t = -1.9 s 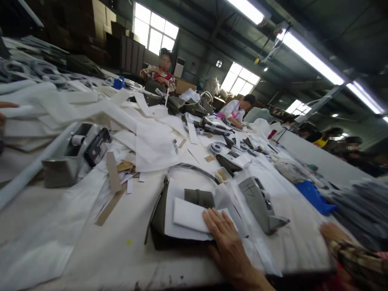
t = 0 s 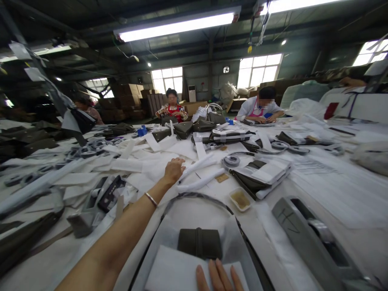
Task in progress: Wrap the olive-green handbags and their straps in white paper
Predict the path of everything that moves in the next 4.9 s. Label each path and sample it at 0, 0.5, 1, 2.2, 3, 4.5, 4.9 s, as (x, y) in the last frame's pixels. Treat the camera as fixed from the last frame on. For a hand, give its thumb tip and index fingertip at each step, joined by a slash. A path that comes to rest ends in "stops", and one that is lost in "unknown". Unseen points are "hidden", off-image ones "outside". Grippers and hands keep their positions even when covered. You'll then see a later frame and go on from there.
olive-green handbag with white paper: (199, 251) (199, 251) (199, 251) (196, 253) (200, 257) (193, 249) (182, 251)
flat white foam pad: (191, 273) (191, 273) (191, 273) (186, 273) (193, 277) (185, 268) (167, 266)
rolled white foam strip: (196, 167) (204, 164) (207, 157) outside outside outside outside
left hand: (183, 167)/(185, 162) (201, 174)/(198, 170) (191, 166)/(191, 161) outside outside/(190, 284) outside/(198, 275) outside/(187, 266)

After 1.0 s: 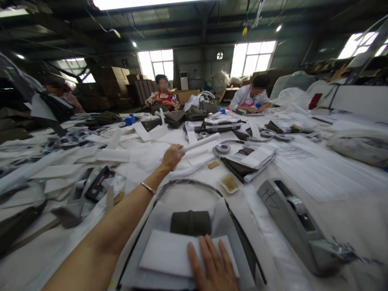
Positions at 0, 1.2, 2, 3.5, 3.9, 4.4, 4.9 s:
olive-green handbag with white paper: (190, 234) (188, 232) (191, 235) (185, 229) (174, 232) (170, 237) (167, 233)
flat white foam pad: (182, 255) (178, 250) (184, 253) (177, 246) (159, 246) (160, 246) (150, 241)
rolled white foam strip: (199, 144) outside outside outside outside outside outside
left hand: (183, 153)/(183, 149) outside (176, 274)/(183, 258) (175, 274)/(190, 249) (166, 267)/(179, 243) (149, 275)/(169, 259) (139, 273)/(159, 250)

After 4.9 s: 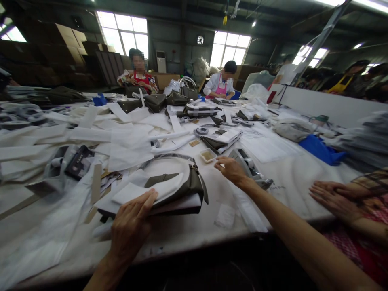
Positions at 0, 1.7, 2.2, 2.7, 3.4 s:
flat white foam pad: (149, 191) hidden hidden hidden (129, 190)
rolled white foam strip: (110, 230) hidden hidden hidden (100, 238)
right hand: (216, 166)/(216, 166) (212, 164)/(212, 161) (241, 194)/(237, 190) (235, 193)/(232, 192) (209, 191)/(209, 181)

